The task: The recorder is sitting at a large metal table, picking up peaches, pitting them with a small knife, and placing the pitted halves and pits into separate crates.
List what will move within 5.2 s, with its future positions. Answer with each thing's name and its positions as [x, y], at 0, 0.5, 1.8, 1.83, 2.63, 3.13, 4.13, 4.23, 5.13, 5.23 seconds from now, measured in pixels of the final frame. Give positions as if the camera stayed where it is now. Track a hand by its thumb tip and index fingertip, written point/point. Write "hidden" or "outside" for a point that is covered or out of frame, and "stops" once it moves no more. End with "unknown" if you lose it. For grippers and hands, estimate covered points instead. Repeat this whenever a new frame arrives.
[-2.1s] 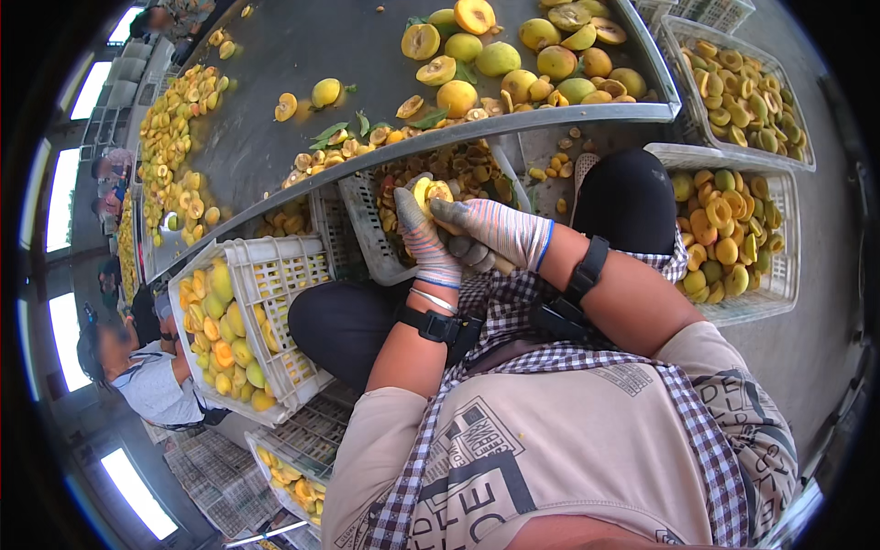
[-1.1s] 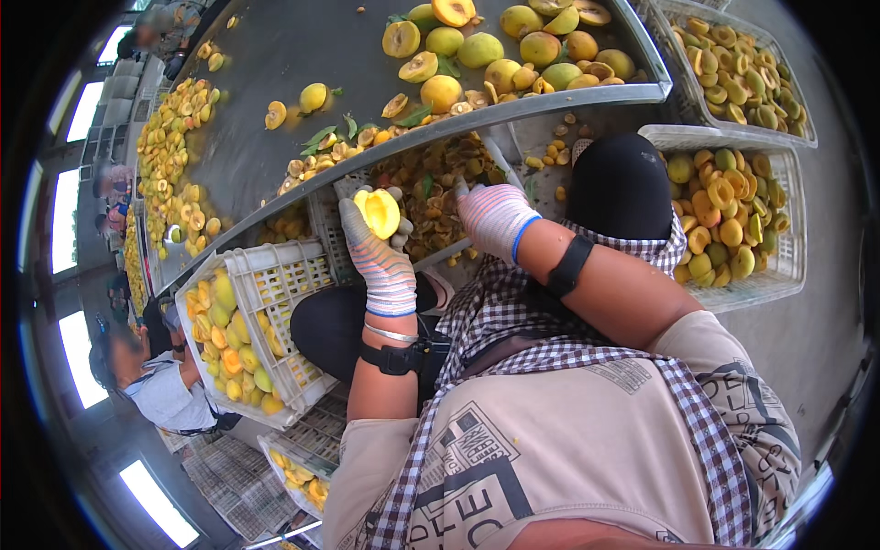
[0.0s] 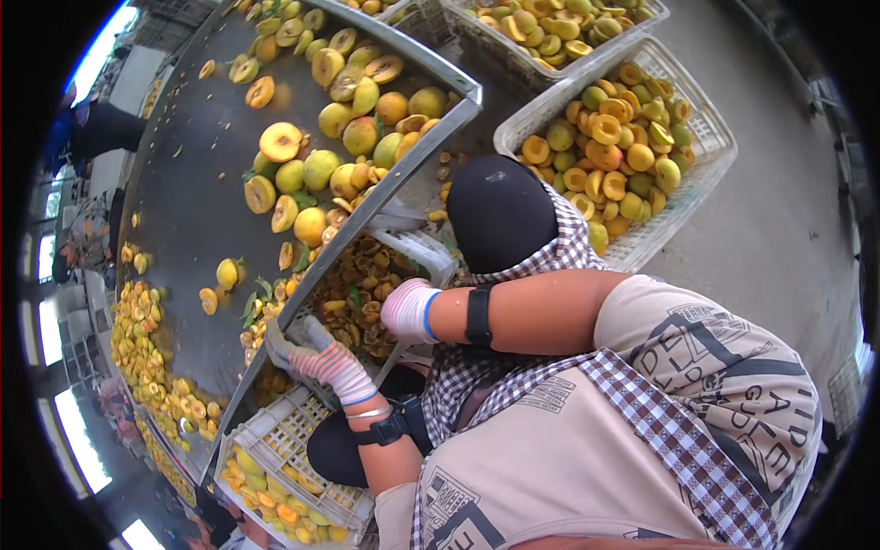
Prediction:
small pitting knife: hidden hidden [356, 293] [357, 292] [358, 293] [361, 296] [366, 306] [365, 308] [361, 317] [349, 308]
yellow-green peach half: [260, 194] [270, 187] [331, 307] [331, 307] [336, 303] [342, 298] [351, 298] [351, 298] [358, 308] [358, 321]
left hand: [306, 315]/[273, 315] [272, 187]/[257, 191] [307, 325]/[331, 284] [307, 325]/[331, 284] [313, 315]/[329, 284] [322, 306]/[334, 284] [320, 300]/[347, 279] [323, 300]/[349, 281] [329, 300]/[349, 288] [324, 311]/[346, 298]
right hand: [414, 336]/[406, 326] [417, 329]/[412, 321] [358, 306]/[366, 288] [357, 306]/[366, 287] [357, 309]/[370, 296] [366, 315]/[363, 295] [366, 321]/[381, 314] [369, 322]/[383, 315] [368, 322]/[380, 300] [361, 317]/[373, 298]

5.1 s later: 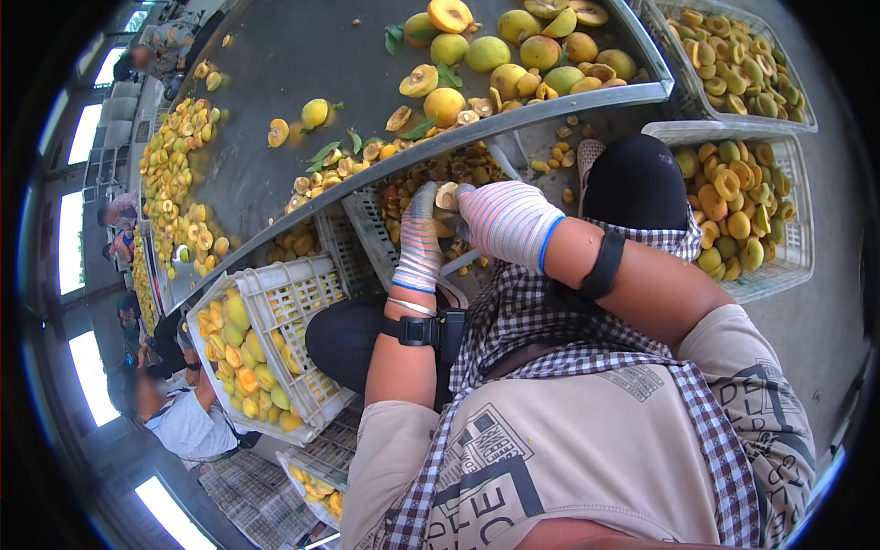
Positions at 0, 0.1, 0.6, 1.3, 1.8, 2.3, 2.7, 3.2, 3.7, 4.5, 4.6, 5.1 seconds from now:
small pitting knife: [451, 214] [444, 200] hidden hidden [430, 163] [439, 177] [442, 184] hidden hidden hidden hidden hidden
yellow-green peach half: [444, 206] [435, 219] [626, 88] hidden hidden hidden hidden hidden hidden hidden hidden hidden
yellow-green peach half: [418, 81] [418, 81] [418, 81] [414, 71] [396, 171] [422, 174] [430, 177] [427, 179] [431, 172] [430, 173] [429, 176] [367, 128]
left hand: [421, 184]/[443, 184] [409, 192]/[432, 192] [606, 115]/[557, 56] [428, 69]/[397, 49] [378, 162]/[389, 141] [393, 172]/[416, 149] [395, 175]/[413, 168] [394, 167]/[424, 153] [405, 160]/[435, 153] [402, 162]/[430, 155] [406, 165]/[426, 162] [332, 115]/[352, 99]
right hand: [457, 223]/[477, 209] [452, 214]/[470, 203] [467, 215]/[458, 197] [464, 217]/[479, 198] [441, 183]/[449, 164] [442, 193]/[464, 176] [450, 203]/[465, 183] [448, 206]/[454, 180] [438, 200]/[448, 190] [431, 202]/[450, 210] [439, 209]/[456, 197] [482, 239]/[471, 219]

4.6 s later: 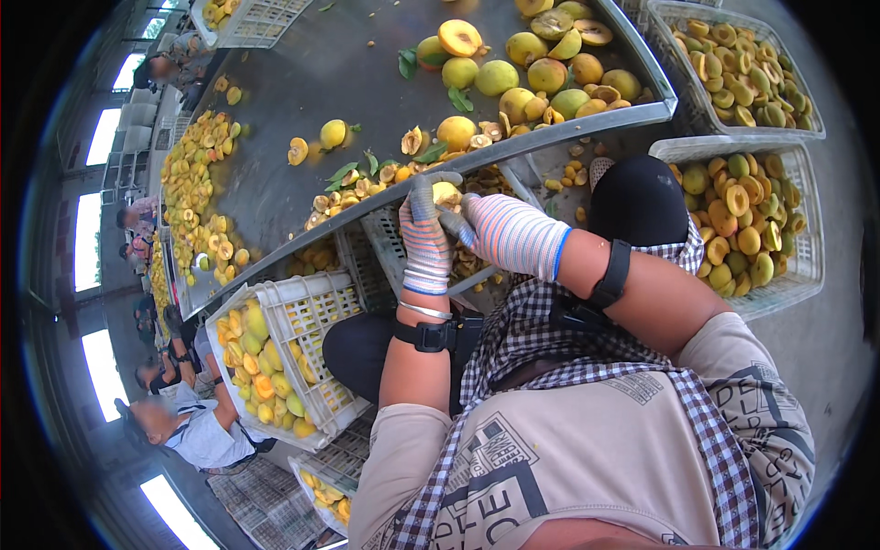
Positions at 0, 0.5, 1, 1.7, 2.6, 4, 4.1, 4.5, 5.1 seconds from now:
small pitting knife: hidden hidden hidden [452, 197] [556, 18] [556, 16] [552, 8] [551, 0] [438, 93]
yellow-green peach half: [444, 195] [390, 150] [737, 190] hidden hidden hidden hidden hidden hidden
yellow peach half: hidden hidden hidden hidden [414, 78] [414, 78] [414, 78] [413, 78] [387, 118]
left hand: [422, 185]/[442, 182] [351, 138]/[370, 122] [745, 231]/[753, 145] [334, 149]/[315, 140] [360, 136]/[318, 141] [367, 131]/[346, 128] [385, 115]/[367, 104] [421, 90]/[403, 72] [381, 107]/[392, 97]
right hand: [453, 227]/[470, 216] [494, 257]/[485, 237] [476, 235]/[471, 225] [454, 220]/[471, 204] [530, 25]/[550, 24] [535, 17]/[558, 25] [534, 16]/[559, 23] [530, 8]/[560, 9] [435, 108]/[465, 100]

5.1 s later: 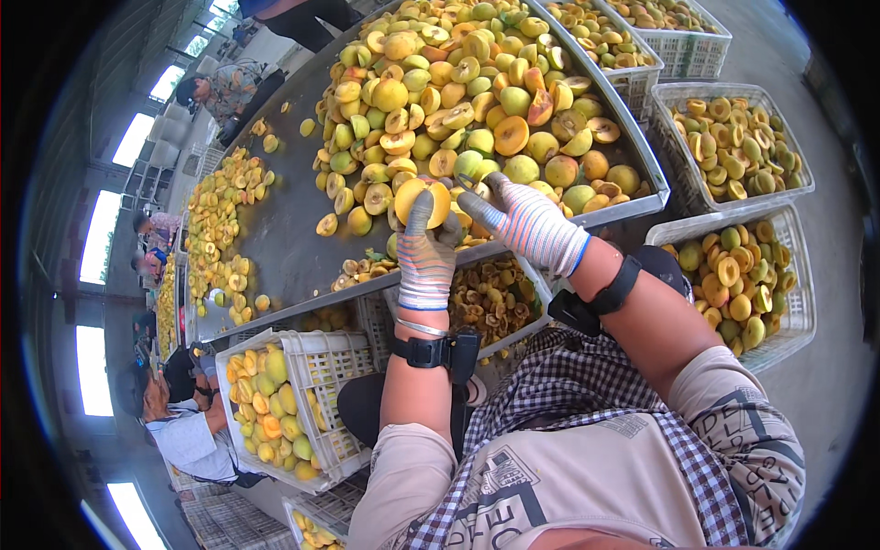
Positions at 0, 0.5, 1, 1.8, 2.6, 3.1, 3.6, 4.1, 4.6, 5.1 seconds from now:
small pitting knife: [467, 186] [456, 220] [450, 237] hidden [520, 306] [462, 263] [466, 256] [470, 249] [474, 243] [471, 234]
yellow peach half: [422, 203] [441, 228] [437, 238] [443, 234] [445, 233] [455, 237] [482, 191] hidden hidden hidden
orange-yellow peach half: [453, 210] [453, 210] [453, 210] [453, 210] [453, 210] [453, 210] [454, 213] [454, 215] [403, 228] [430, 261]
left hand: [419, 193]/[427, 184] [406, 225]/[436, 200] [396, 246]/[428, 217] [420, 227]/[444, 215] [417, 228]/[439, 211] [442, 221]/[460, 223] [442, 176]/[476, 162] [453, 227]/[438, 198] [402, 235]/[391, 219] [398, 270]/[421, 245]
right hand: [465, 201]/[489, 193] [462, 239]/[482, 231] [448, 255]/[474, 243] [450, 256]/[468, 253] [448, 238]/[468, 286] [471, 269]/[491, 258] [504, 312]/[495, 297] [516, 300]/[512, 290] [483, 268]/[490, 250] [464, 246]/[478, 237]

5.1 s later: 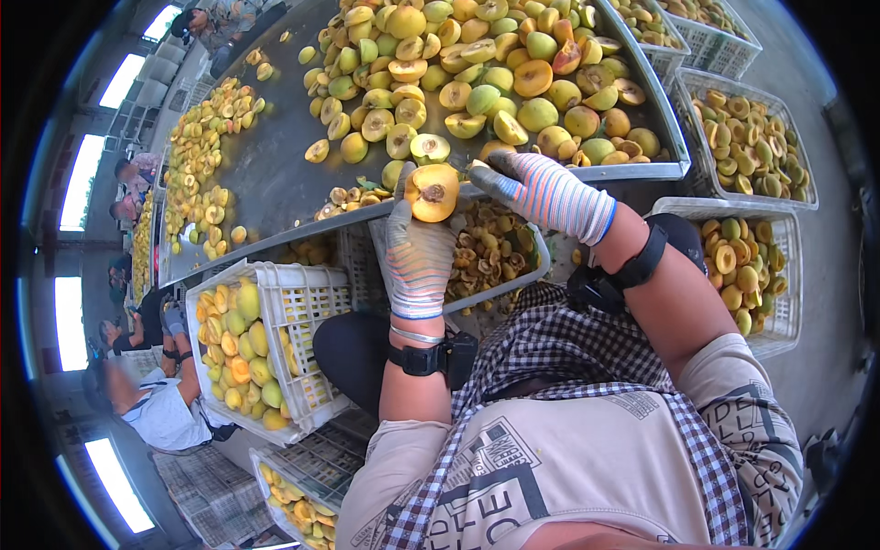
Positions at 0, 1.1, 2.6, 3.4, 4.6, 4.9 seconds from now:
small pitting knife: [481, 168] [451, 208] hidden hidden hidden hidden
orange-yellow peach half: [432, 192] [435, 205] [447, 186] [458, 179] [435, 226] [385, 201]
left hand: [396, 198]/[422, 176] [406, 202]/[429, 180] [415, 164]/[441, 160] [440, 162]/[454, 156] [425, 186]/[445, 200] [356, 180]/[390, 179]
right hand: [474, 178]/[487, 173] [460, 235]/[482, 216] [456, 225]/[481, 213] [461, 212]/[479, 213] [486, 240]/[484, 222] [496, 263]/[489, 233]

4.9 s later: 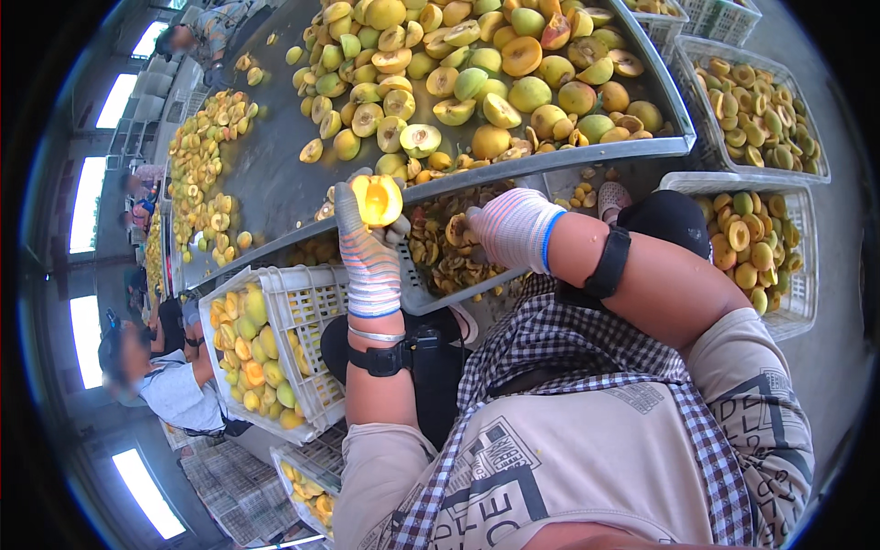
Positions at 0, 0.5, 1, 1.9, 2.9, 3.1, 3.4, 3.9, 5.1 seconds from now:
greenish peach half: [390, 166] [390, 166] [390, 166] [277, 225] [274, 251] [285, 240] [290, 231] [302, 236] [304, 230]
left hand: [343, 182]/[380, 176] [562, 130]/[524, 85] [441, 147]/[403, 136] [336, 172]/[336, 160] [324, 182]/[329, 180] [334, 180]/[334, 178] [347, 177]/[346, 169] [361, 170]/[357, 168] [360, 174]/[356, 172]
right hand: [496, 252]/[488, 221] [498, 229]/[489, 219] [502, 227]/[505, 207] [537, 89]/[543, 92] stops

